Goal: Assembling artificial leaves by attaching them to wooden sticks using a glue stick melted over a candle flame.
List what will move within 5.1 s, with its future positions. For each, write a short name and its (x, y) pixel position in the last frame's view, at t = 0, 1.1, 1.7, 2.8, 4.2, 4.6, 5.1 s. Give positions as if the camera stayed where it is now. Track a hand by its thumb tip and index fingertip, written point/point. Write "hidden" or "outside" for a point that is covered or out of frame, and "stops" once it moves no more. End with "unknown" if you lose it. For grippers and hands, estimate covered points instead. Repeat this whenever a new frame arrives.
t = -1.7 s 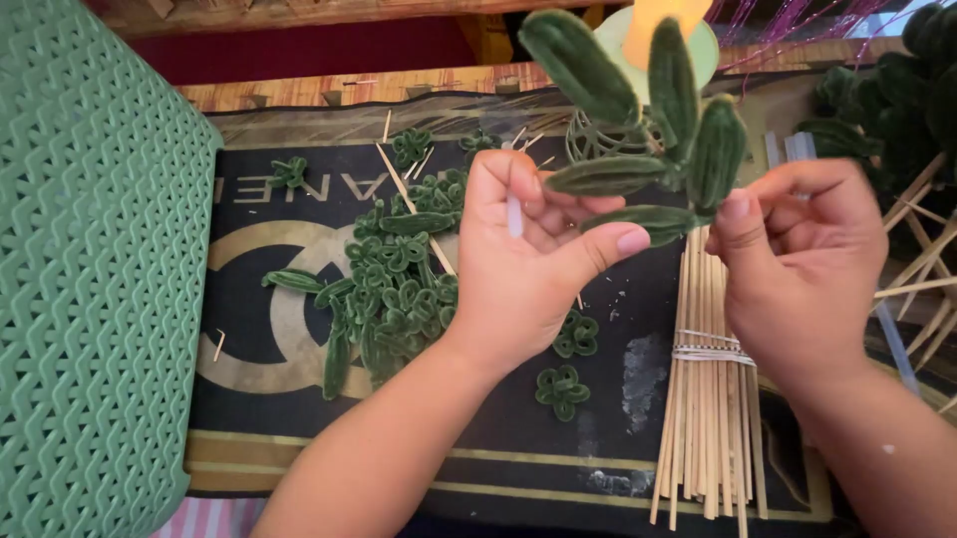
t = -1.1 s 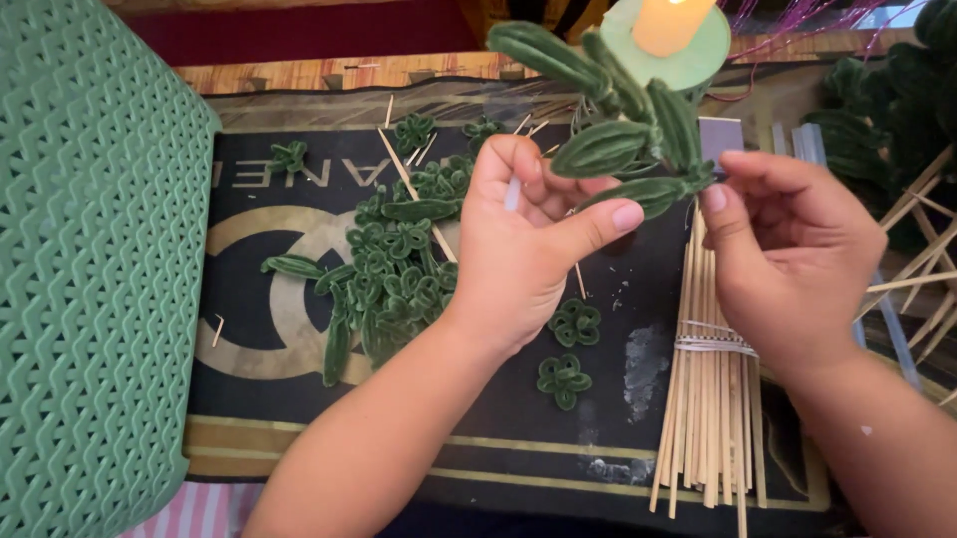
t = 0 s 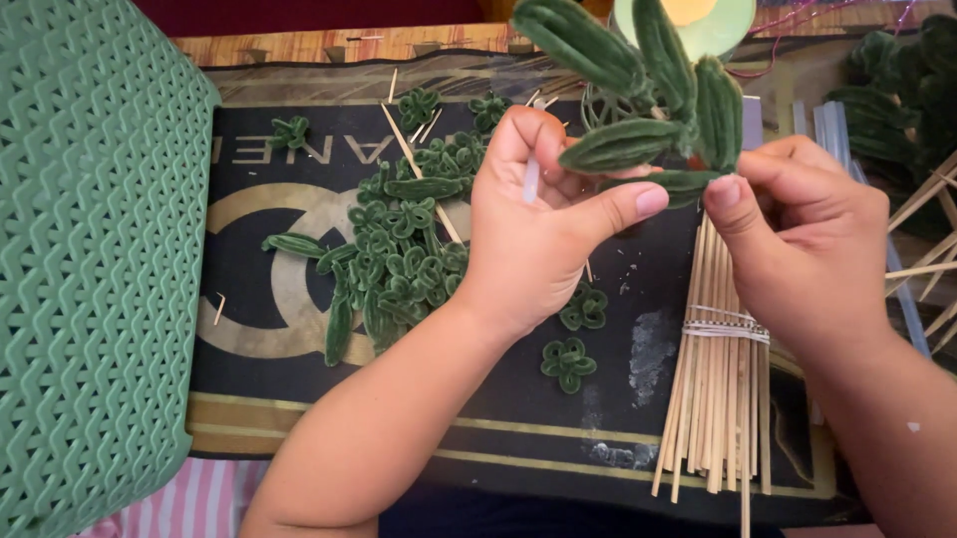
green leaf sprig on a wooden stick: (665, 120) (679, 100) (673, 115) (671, 91) (678, 107) (648, 132) (647, 129)
short translucent glue stick: (532, 170) (530, 166) (531, 157) (526, 160) (525, 160) (519, 159) (505, 154)
left hand: (652, 203)/(558, 168) (638, 194)/(554, 160) (645, 194)/(555, 163) (640, 185)/(553, 166) (638, 181)/(545, 162) (634, 189)/(539, 155) (614, 170)/(525, 150)
right hand: (713, 180)/(717, 169) (714, 169)/(758, 170) (715, 185)/(718, 162) (729, 161)/(739, 134) (728, 167)/(716, 168) (720, 167)/(720, 192) (696, 205)/(730, 156)

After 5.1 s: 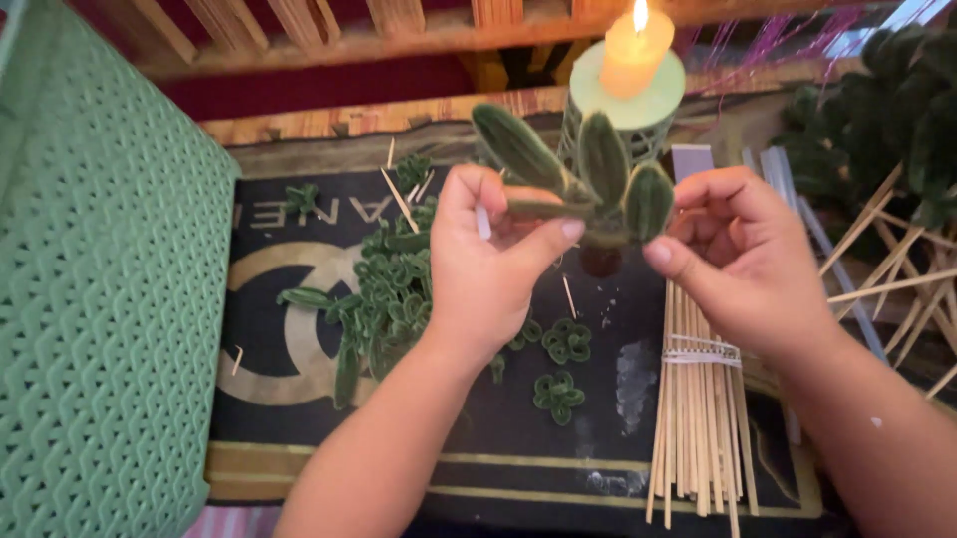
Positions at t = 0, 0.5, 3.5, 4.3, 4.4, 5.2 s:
green leaf sprig on a wooden stick: (595, 191) (576, 194) outside hidden hidden hidden
short translucent glue stick: (481, 217) (463, 200) (665, 355) (567, 297) (576, 305) (555, 294)
left hand: (573, 225)/(497, 212) (542, 226)/(486, 193) (742, 363)/(719, 357) (605, 369)/(566, 344) (600, 377)/(580, 346) (590, 357)/(567, 337)
right hand: (652, 248)/(675, 206) (643, 231)/(653, 225) outside (622, 387)/(650, 325) (614, 394)/(649, 328) (630, 342)/(686, 290)

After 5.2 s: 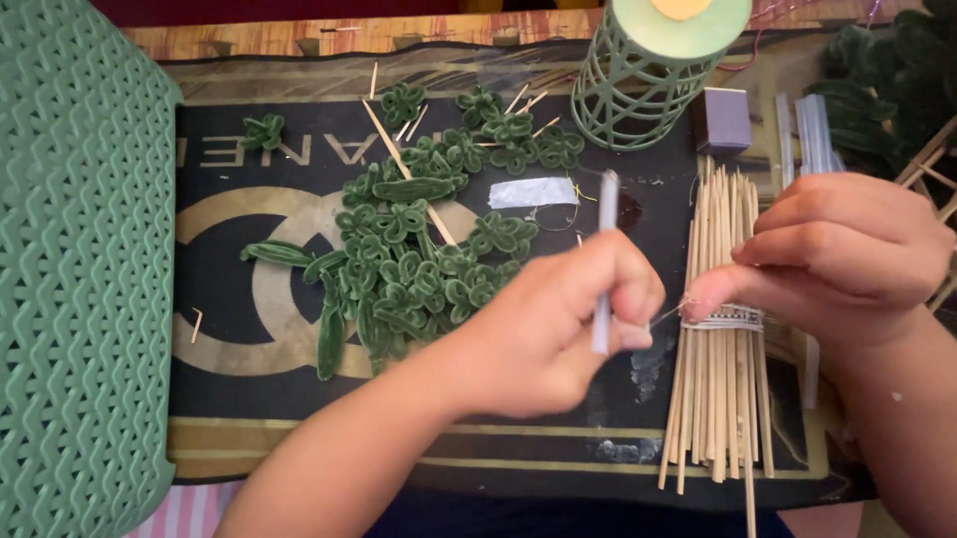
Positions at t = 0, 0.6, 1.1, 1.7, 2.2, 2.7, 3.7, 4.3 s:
short translucent glue stick: (606, 262) (614, 255) (616, 257) (594, 250) (634, 259) (642, 271) (636, 266) (605, 252)
left hand: (642, 337)/(623, 315) (661, 332)/(636, 301) (660, 331)/(636, 309) (629, 311)/(614, 310) (622, 320)/(652, 328) (606, 334)/(667, 334) (615, 335)/(647, 339) (628, 310)/(635, 323)
right hand: (676, 315)/(748, 258) (665, 331)/(731, 286) (664, 328)/(721, 290) (685, 309)/(744, 258) (661, 312)/(700, 285) (655, 303)/(701, 286) (669, 313)/(716, 284) (674, 312)/(730, 274)

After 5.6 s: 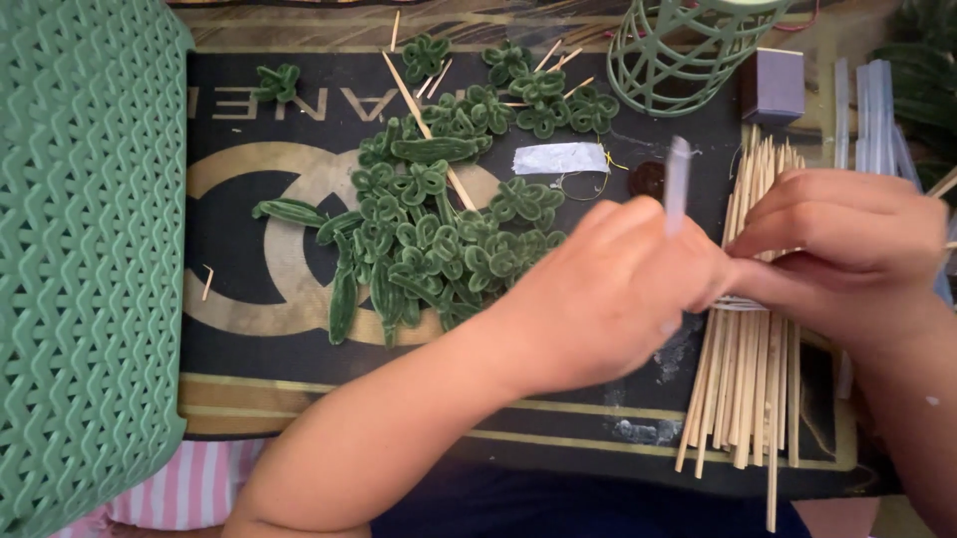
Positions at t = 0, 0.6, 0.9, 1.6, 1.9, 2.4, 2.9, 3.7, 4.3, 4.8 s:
short translucent glue stick: (674, 217) (645, 223) (643, 224) (642, 207) (641, 201) (614, 184) (612, 180) (638, 208) (660, 217) (664, 215)
left hand: (668, 288)/(692, 294) (702, 292)/(680, 303) (675, 274)/(665, 304) (668, 278)/(657, 287) (672, 279)/(658, 279) (658, 252)/(645, 243) (676, 233)/(635, 222) (666, 277)/(649, 285) (695, 274)/(667, 290) (652, 268)/(672, 268)
right hand: (693, 280)/(745, 260) (711, 295)/(761, 257) (703, 287)/(751, 263) (691, 284)/(730, 266) (693, 280)/(723, 271) (694, 288)/(721, 277) (748, 301)/(718, 266) (690, 272)/(714, 260) (695, 270)/(720, 267) (810, 214)/(781, 213)

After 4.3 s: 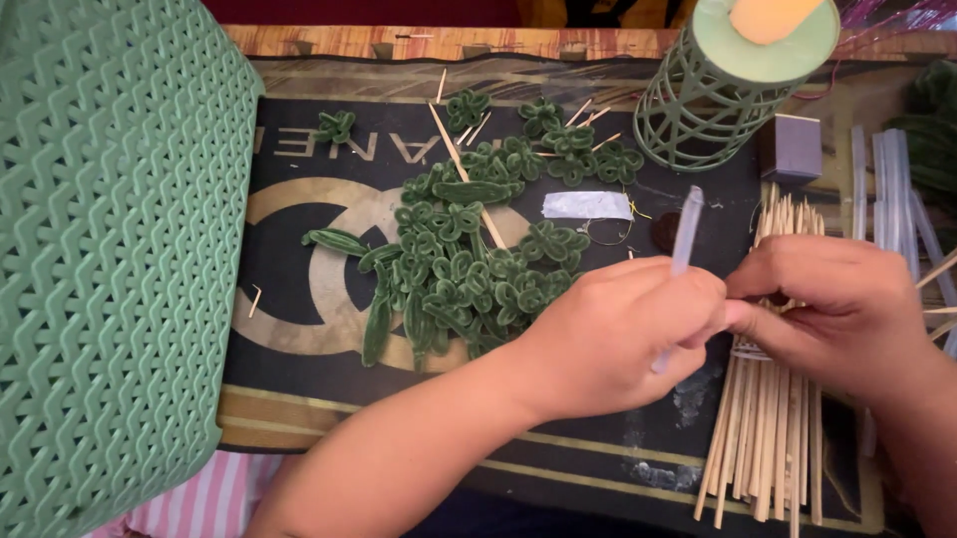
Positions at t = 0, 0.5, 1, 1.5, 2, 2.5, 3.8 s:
short translucent glue stick: (680, 266) (685, 264) (682, 261) (714, 273) (698, 257) (692, 245) (672, 230)
left hand: (713, 321)/(686, 334) (672, 313)/(692, 314) (656, 312)/(688, 317) (658, 332)/(700, 334) (645, 316)/(682, 320) (675, 307)/(703, 315) (654, 305)/(691, 290)
right hand: (714, 317)/(739, 315) (824, 271)/(797, 268) (852, 217)/(827, 218) (811, 228)/(797, 226) (779, 233)/(775, 232) (764, 238)/(760, 240) (745, 258)/(744, 256)

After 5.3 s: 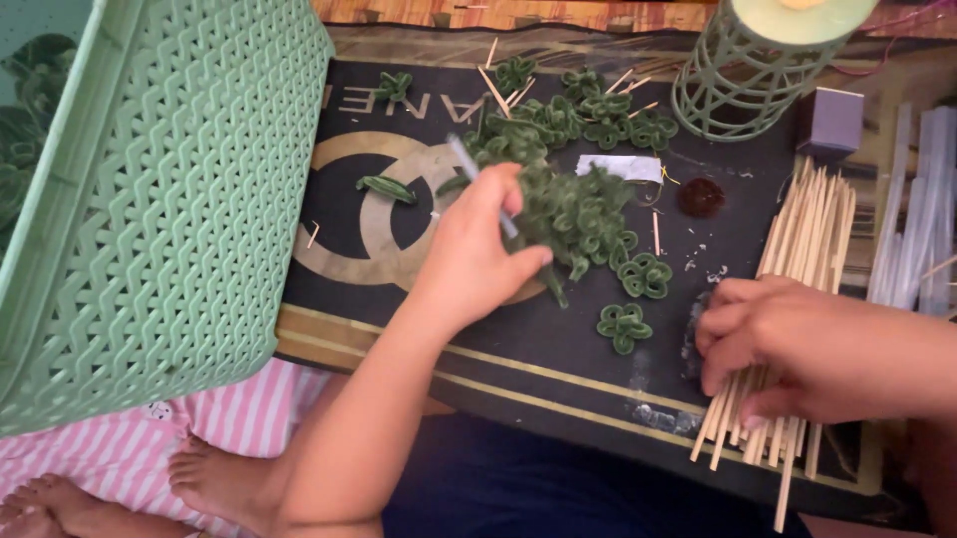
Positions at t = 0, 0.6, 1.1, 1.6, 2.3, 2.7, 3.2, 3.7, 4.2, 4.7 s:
short translucent glue stick: (481, 184) (513, 71) outside outside outside outside outside outside outside outside
single wooden skewer: hidden hidden hidden hidden hidden hidden hidden (805, 313) (745, 238) (813, 168)
pile of green chenille leaves and loops: (561, 206) (601, 211) stops
left hand: (543, 255)/(511, 215) (567, 115)/(545, 100) outside outside outside outside outside outside outside outside
right hand: (735, 434)/(716, 403) (731, 425)/(735, 415) (707, 425)/(712, 428) (736, 447)/(736, 463) (755, 464)/(741, 477) (754, 477)/(764, 478) outside/(775, 513) outside (739, 274)/(713, 263) (816, 173)/(787, 161)

